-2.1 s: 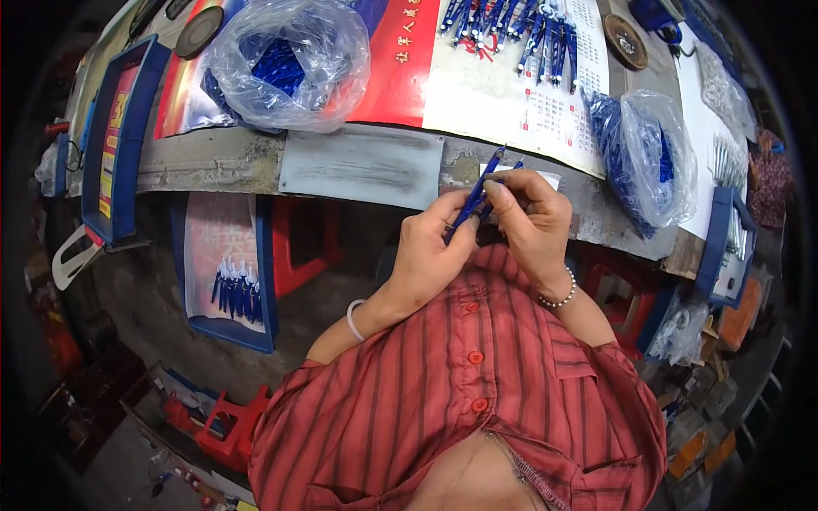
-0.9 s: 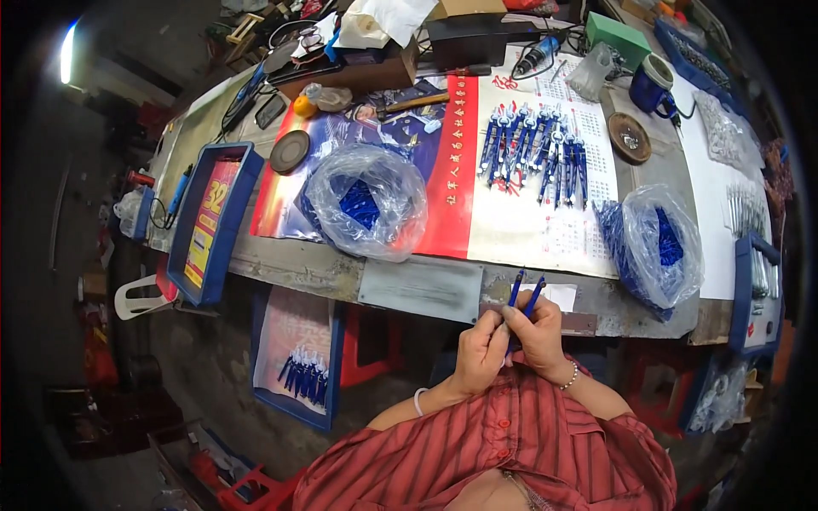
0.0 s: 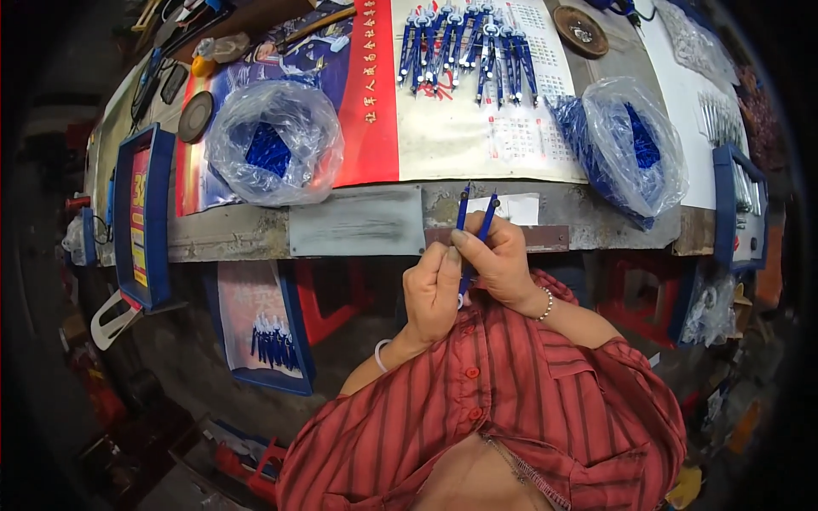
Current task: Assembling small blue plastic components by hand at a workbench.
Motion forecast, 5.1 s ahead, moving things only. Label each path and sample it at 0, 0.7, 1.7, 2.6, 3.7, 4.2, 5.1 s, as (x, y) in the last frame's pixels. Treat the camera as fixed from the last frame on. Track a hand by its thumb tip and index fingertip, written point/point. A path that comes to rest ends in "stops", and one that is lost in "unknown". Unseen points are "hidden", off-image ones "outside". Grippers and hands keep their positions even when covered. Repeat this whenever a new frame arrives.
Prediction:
blue drawing compass with white hinge: (469, 240) (473, 243) (471, 247) (461, 239) (485, 229) (493, 245) (506, 203)
left hand: (453, 252)/(459, 272) (457, 259)/(465, 271) (459, 258)/(468, 273) (468, 256)/(469, 249) (475, 247)/(482, 204) (480, 259)/(479, 238) (502, 219)/(504, 222)
right hand: (455, 236)/(454, 243) (469, 206)/(473, 218) (488, 208)/(487, 218) (483, 209)/(479, 219) (495, 205)/(507, 214) (524, 255)/(513, 238) (506, 183)/(498, 177)

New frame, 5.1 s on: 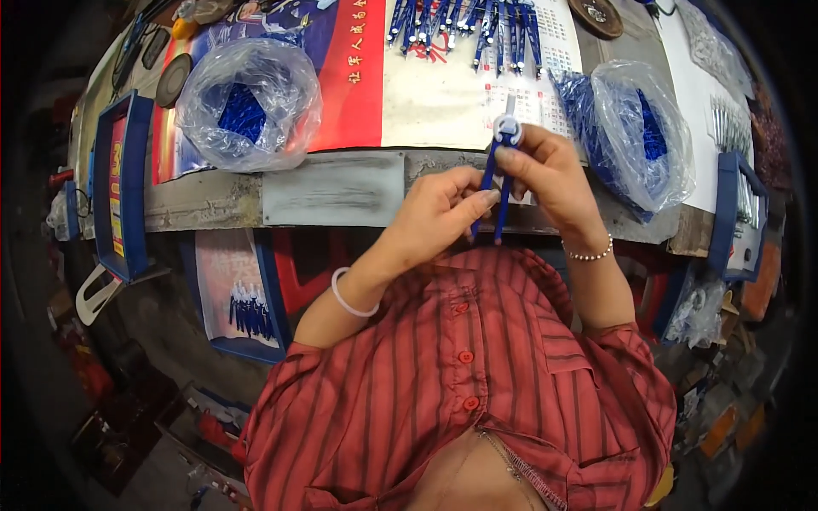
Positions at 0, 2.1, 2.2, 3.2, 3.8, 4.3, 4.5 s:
blue drawing compass with white hinge: (497, 179) (490, 138) (490, 138) (485, 209) (408, 238) (237, 319) hidden
left hand: (492, 195)/(494, 199) (478, 167)/(476, 162) (478, 167)/(476, 162) (468, 255)/(473, 251) (390, 262)/(381, 246) (253, 325)/(252, 323) (261, 326)/(260, 322)
right hand: (499, 157)/(491, 150) (484, 116)/(487, 123) (484, 116)/(487, 123) (496, 240)/(495, 239) (434, 266)/(426, 244) (377, 278)/(370, 263) (379, 277)/(371, 258)

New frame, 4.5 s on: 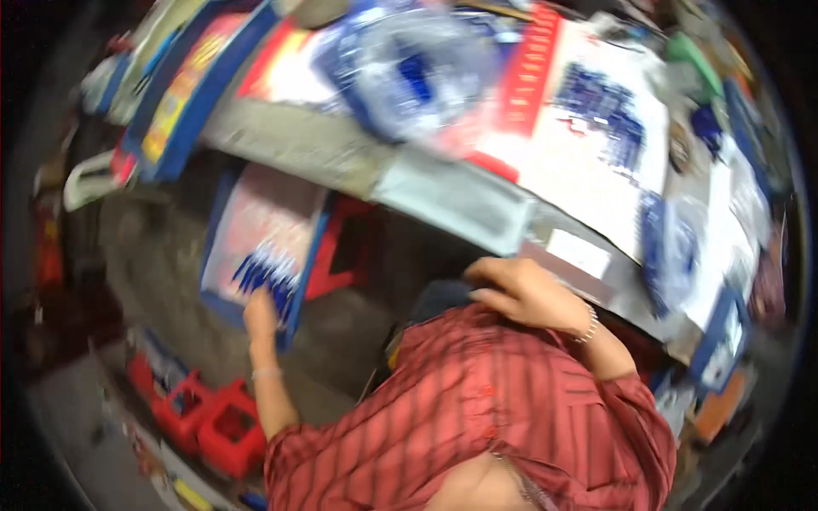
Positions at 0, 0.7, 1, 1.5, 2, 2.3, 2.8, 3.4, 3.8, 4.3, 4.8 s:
blue drawing compass with white hinge: hidden (637, 147) (646, 150) (584, 298) (563, 278) (578, 286) (558, 279) (583, 275) (594, 275) (626, 265) (627, 253)
small blue plastic strip: hidden hidden hidden hidden hidden hidden hidden (710, 266) (693, 277) (670, 272) (646, 261)
left hand: (267, 297)/(267, 293) (352, 252)/(359, 239) (445, 256)/(459, 241) (578, 303)/(591, 291) (567, 279)/(568, 274) (580, 298)/(581, 282) (560, 290)/(567, 274) (584, 286)/(588, 273) (597, 287)/(601, 270) (627, 283)/(632, 264) (630, 273)/(632, 249)
right hand: (482, 295)/(476, 275) (634, 163)/(640, 163) (647, 164)/(653, 164) (606, 318)/(610, 300) (734, 322)/(722, 273) (680, 268)/(686, 256) (673, 259)/(680, 255) (715, 265)/(714, 269) (707, 267)/(707, 261) (684, 259)/(685, 257) (653, 254)/(652, 251)

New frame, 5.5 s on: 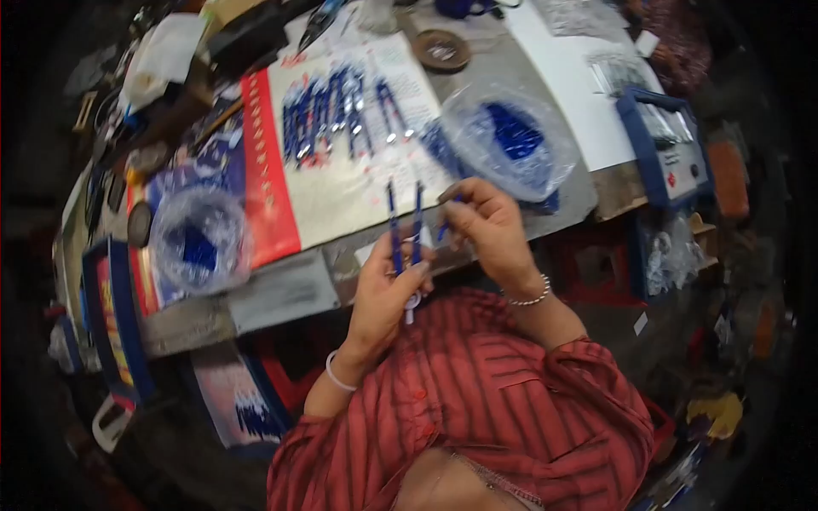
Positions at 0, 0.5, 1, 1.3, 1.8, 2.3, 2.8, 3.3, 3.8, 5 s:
blue drawing compass with white hinge: (406, 243) (403, 257) (401, 257) (399, 260) (396, 261) (388, 280) (363, 281) (327, 291) (318, 323) (314, 320)
small blue plastic strip: (446, 224) (428, 226) (421, 236) (417, 240) (411, 231) (403, 240) hidden hidden hidden hidden
left hand: (424, 265)/(419, 233) (420, 283)/(415, 248) (419, 282)/(413, 249) (417, 283)/(411, 251) (407, 270)/(410, 263) (378, 279)/(400, 285) (351, 282)/(361, 282) (323, 296)/(329, 301) (312, 326)/(319, 328) (310, 324)/(315, 317)
right hand: (446, 208)/(439, 200) (425, 225)/(421, 219) (415, 241)/(416, 234) (413, 246)/(414, 237) (407, 243)/(408, 220) (402, 256)/(391, 256) (380, 242)/(373, 240) (356, 196)/(356, 204) (203, 245)/(199, 236) (207, 256)/(205, 249)

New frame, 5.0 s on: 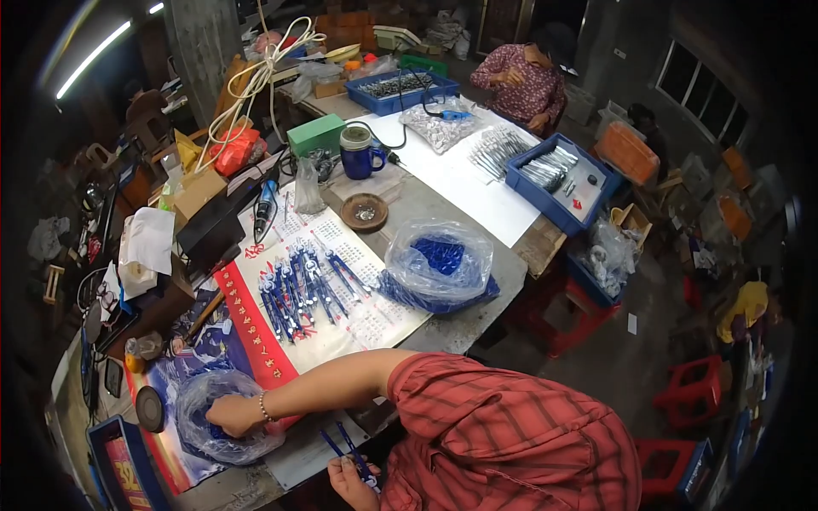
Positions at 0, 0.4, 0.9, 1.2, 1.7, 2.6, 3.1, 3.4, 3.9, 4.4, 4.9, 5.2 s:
blue drawing compass with white hinge: (350, 456) (349, 455) (356, 452) (351, 435) (368, 415) (379, 408) (379, 411) (382, 408) (394, 405) (394, 409) (388, 408) (386, 409)
small blue plastic strip: hidden hidden hidden (323, 375) (387, 360) (401, 358) (397, 366) (391, 368) (396, 410) (393, 414) (377, 405) hidden
left hand: (348, 459)/(350, 454) (347, 459)/(348, 454) (354, 451)/(359, 450) (347, 442)/(358, 441) (366, 421)/(377, 425) (375, 418)/(380, 419) (375, 420)/(380, 419) (380, 418)/(384, 417) (398, 417)/(397, 410) (400, 422)/(399, 416) (381, 422)/(382, 420) (383, 421)/(390, 422)
right hand: (230, 427)/(225, 422) (227, 422)/(223, 420) (235, 407)/(242, 406) (330, 391)/(324, 389) (389, 370)/(393, 377) (403, 373)/(396, 366) (394, 367)/(388, 367) (393, 376)/(385, 371) (410, 400)/(400, 399) (409, 404)/(395, 402) (385, 405)/(376, 391) (373, 400)/(378, 404)

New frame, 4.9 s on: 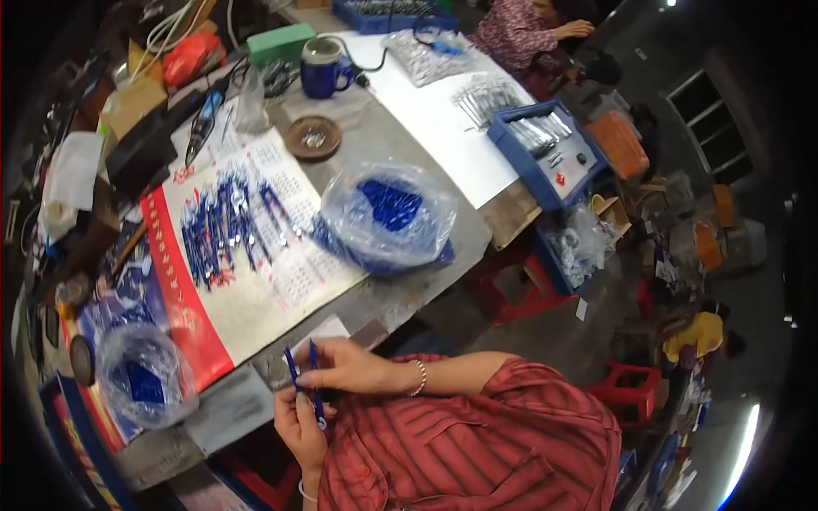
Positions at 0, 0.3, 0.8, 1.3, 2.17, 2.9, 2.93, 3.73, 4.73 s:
blue drawing compass with white hinge: (307, 381) (305, 382) (300, 381) (301, 382) (312, 379) (315, 370) (315, 370) (302, 366) (301, 354)
left hand: (298, 394)/(301, 392) (300, 395)/(308, 397) (292, 395)/(302, 397) (296, 394)/(308, 397) (304, 392)/(318, 395) (311, 386)/(324, 391) (312, 386)/(325, 392) (301, 377)/(307, 371) (301, 362)/(303, 348)
right hand: (303, 380)/(295, 358) (290, 372)/(296, 375) (288, 385)/(296, 388) (282, 373)/(289, 379) (285, 360)/(292, 365) (294, 359)/(302, 370) (294, 356)/(303, 369) (402, 198)/(397, 188) (375, 296)/(373, 285)

